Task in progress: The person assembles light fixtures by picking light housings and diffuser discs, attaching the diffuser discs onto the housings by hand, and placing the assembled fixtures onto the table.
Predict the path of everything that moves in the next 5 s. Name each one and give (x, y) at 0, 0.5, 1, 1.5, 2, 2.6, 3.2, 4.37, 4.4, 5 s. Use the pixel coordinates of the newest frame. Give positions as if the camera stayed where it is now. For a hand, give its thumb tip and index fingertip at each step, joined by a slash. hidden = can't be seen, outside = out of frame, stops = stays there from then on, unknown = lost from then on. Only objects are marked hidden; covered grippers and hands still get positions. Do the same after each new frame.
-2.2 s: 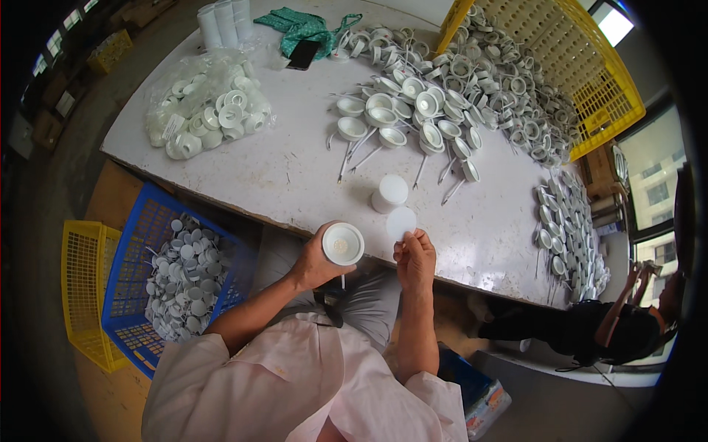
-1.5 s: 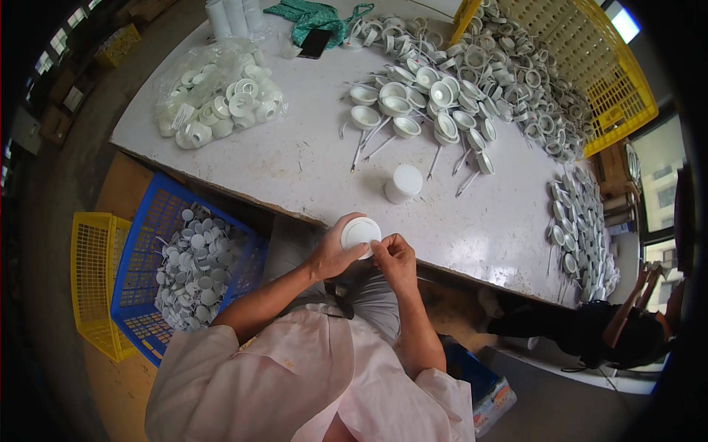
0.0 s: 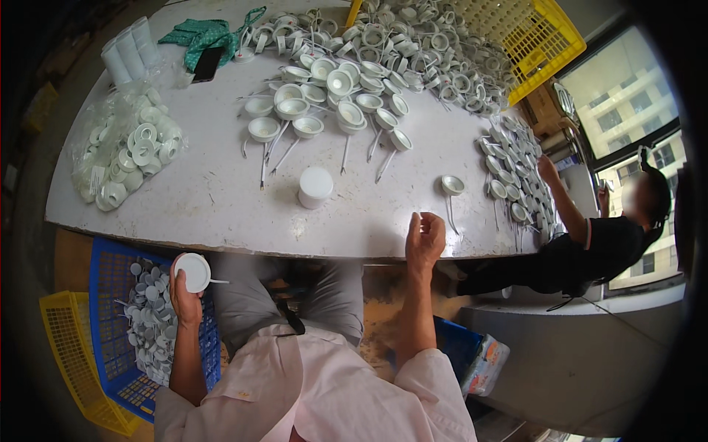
white round light housing with wire: (451, 185) (443, 188) (334, 227) (274, 254) (244, 251) (262, 265) (281, 252) (287, 257) (286, 258) (187, 284)
white diffuser disc: hidden hidden hidden hidden hidden (335, 186) (323, 237) (289, 256) (289, 256) (192, 281)
left hand: (179, 271)/(185, 257) (138, 330)/(132, 326) (283, 284)/(270, 248) (294, 268)/(264, 233) (272, 265)/(243, 233) (287, 279)/(261, 245) (300, 273)/(279, 229) (291, 258)/(285, 234) (290, 258)/(285, 235) (192, 280)/(184, 267)
right hand: (413, 218)/(421, 217) (443, 216)/(445, 215) (347, 258)/(349, 255) (306, 281)/(302, 279) (334, 218)/(340, 219) (347, 186)/(346, 197) (334, 234)/(334, 234) (296, 253)/(309, 255) (296, 253)/(309, 255) (309, 243)/(312, 245)

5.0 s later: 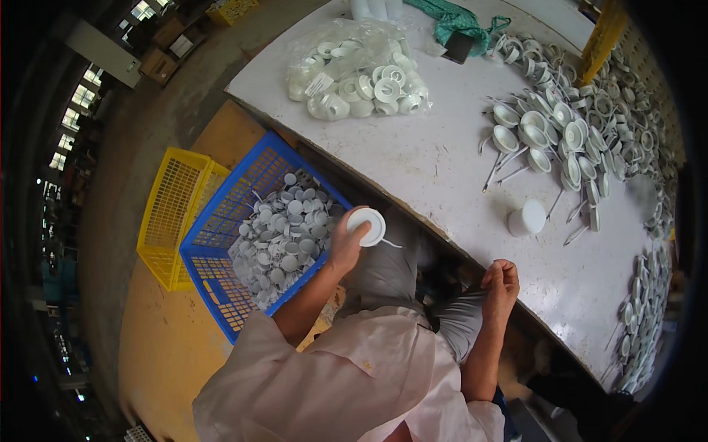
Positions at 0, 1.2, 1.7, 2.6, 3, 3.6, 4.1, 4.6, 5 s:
white round light housing with wire: hidden (618, 291) (565, 289) (473, 254) (465, 256) (467, 261) (480, 256) (476, 259) (473, 261)
white diffuser disc: hidden hidden hidden hidden (528, 215) (541, 241) (497, 266) (476, 259) (473, 261)
left hand: (368, 226)/(366, 211) (352, 234)/(352, 240) (465, 295)/(472, 285) (480, 279)/(474, 244) (468, 276)/(467, 239) (466, 282)/(472, 245) (476, 280)/(484, 236) (474, 268)/(478, 241) (472, 268)/(478, 243)
right hand: (495, 263)/(494, 267) (598, 304)/(599, 309) (537, 326)/(535, 325) (504, 290)/(511, 285) (535, 226)/(535, 239) (547, 248)/(544, 253) (508, 269)/(507, 270) (486, 265)/(491, 268) (483, 265)/(489, 271)

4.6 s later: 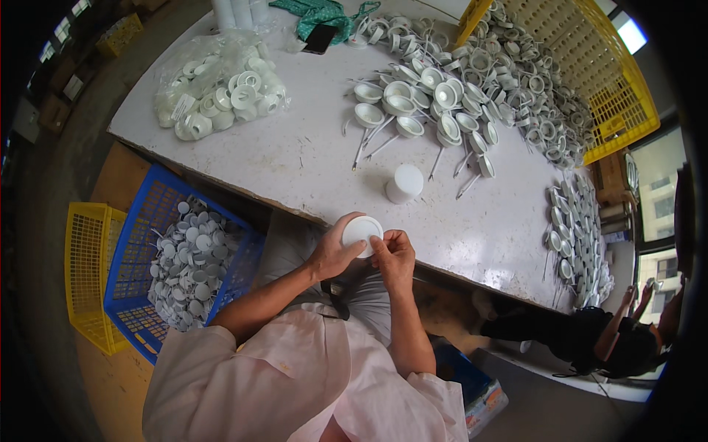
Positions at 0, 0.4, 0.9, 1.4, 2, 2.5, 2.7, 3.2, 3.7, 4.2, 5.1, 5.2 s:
white round light housing with wire: (362, 235) (360, 238) (356, 240) (268, 227) (209, 244) hidden hidden hidden hidden hidden hidden hidden
white diffuser disc: (362, 235) (360, 238) (356, 240) (268, 227) (209, 244) hidden hidden hidden hidden hidden hidden hidden
white round light housing with wire: hidden hidden hidden hidden hidden hidden hidden hidden (513, 223) (499, 197) (381, 251) (378, 249)
left hand: (362, 244)/(359, 218) (360, 245)/(360, 219) (357, 241)/(358, 222) (255, 217)/(264, 211) (208, 242)/(203, 237) (229, 313)/(219, 307) (225, 328)/(220, 320) (231, 319)/(228, 316) (234, 284)/(231, 281) (312, 272)/(315, 267) (387, 270)/(379, 224) (385, 267)/(377, 221)
right hand: (374, 237)/(381, 239) (371, 239)/(381, 243) (367, 240)/(378, 247) (359, 248)/(363, 247) (354, 253)/(357, 254) (371, 264)/(374, 267) (375, 266)/(377, 269) (398, 267)/(400, 270) (429, 246)/(432, 246) (496, 224)/(500, 222) (401, 269)/(399, 253) (400, 261)/(400, 244)

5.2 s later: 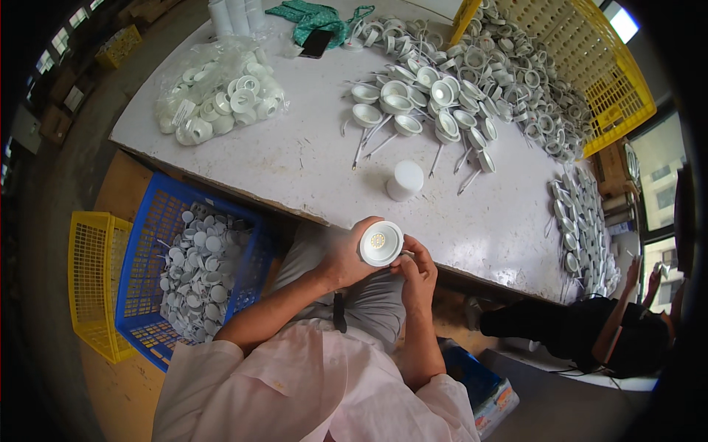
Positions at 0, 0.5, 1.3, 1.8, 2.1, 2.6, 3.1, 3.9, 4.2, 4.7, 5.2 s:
white round light housing with wire: (381, 243) (383, 233) (387, 230) (384, 233) (385, 232) (378, 228) (365, 228) (374, 225) (382, 226) (379, 224) (376, 228)
white diffuser disc: hidden hidden hidden hidden hidden hidden (411, 176) (419, 218) (398, 235) (377, 228) (374, 232)
left hand: (388, 264)/(378, 218) (378, 251)/(381, 212) (374, 246)/(382, 212) (372, 241)/(383, 212) (374, 246)/(384, 215) (379, 257)/(378, 210) (371, 257)/(366, 211) (375, 254)/(371, 206) (387, 258)/(383, 208) (380, 237)/(379, 210) (371, 236)/(376, 211)
right hand: (404, 258)/(403, 241) (385, 239)/(389, 227) (391, 238)/(394, 227) (388, 236)/(392, 227) (389, 236)/(392, 227) (413, 230)/(419, 220) (419, 179)/(424, 194) (422, 224)/(422, 225) (410, 249)/(410, 236) (384, 257)/(383, 235) (384, 258)/(378, 237)

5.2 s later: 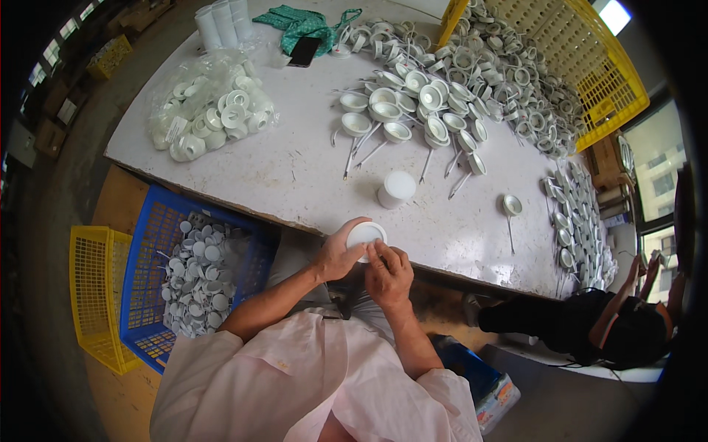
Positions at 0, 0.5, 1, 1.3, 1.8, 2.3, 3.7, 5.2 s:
white round light housing with wire: (366, 241) (270, 238) hidden hidden hidden hidden hidden hidden
white diffuser disc: (366, 241) (270, 238) hidden hidden hidden hidden hidden hidden
white round light housing with wire: (511, 204) (511, 204) (499, 214) (469, 232) (415, 266) (393, 263) (354, 239) (360, 244)
white diffuser disc: hidden hidden hidden hidden hidden hidden (406, 224) (362, 242)
left hand: (363, 245)/(368, 221) (263, 230)/(267, 221) (192, 282)/(182, 280) (270, 263)/(271, 257) (409, 290)/(407, 251) (394, 285)/(394, 244) (360, 260)/(354, 220) (362, 246)/(359, 224)
right hand: (377, 266)/(370, 246) (498, 231)/(507, 221) (495, 238)/(497, 238) (471, 260)/(473, 259) (416, 291)/(418, 288) (402, 289)/(407, 280) (413, 229)/(410, 232) (369, 243)/(372, 237)

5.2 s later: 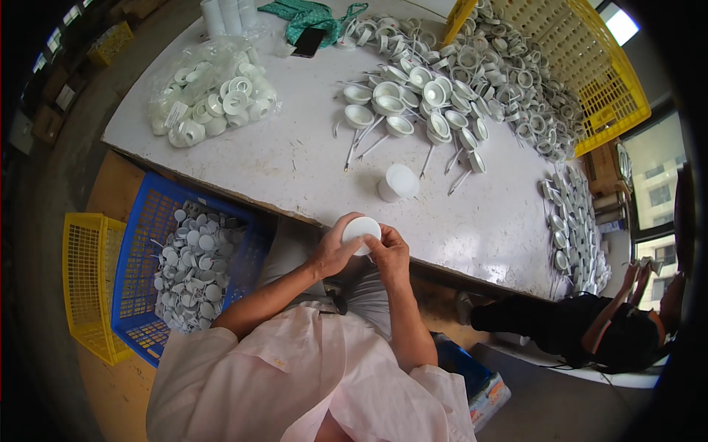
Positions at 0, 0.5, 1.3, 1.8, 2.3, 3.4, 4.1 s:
white round light housing with wire: (361, 235) (360, 240) (192, 240) hidden hidden hidden hidden
white diffuser disc: (361, 234) (360, 240) (192, 240) hidden hidden hidden hidden
white diffuser disc: hidden hidden (399, 177) (413, 185) (408, 212) (502, 230) (461, 243)
white round light housing with wire: hidden hidden hidden hidden hidden (507, 202) (458, 216)
left hand: (361, 238)/(358, 216) (357, 244)/(358, 222) (194, 246)/(192, 238) (203, 284)/(201, 280) (338, 247)/(342, 240) (361, 266)/(365, 262) (391, 266)/(394, 243)
right hand: (367, 236)/(370, 230) (369, 238)/(369, 239) (417, 194)/(416, 199) (415, 193)/(415, 204) (415, 223)/(408, 229) (505, 231)/(503, 233) (465, 247)/(465, 250)

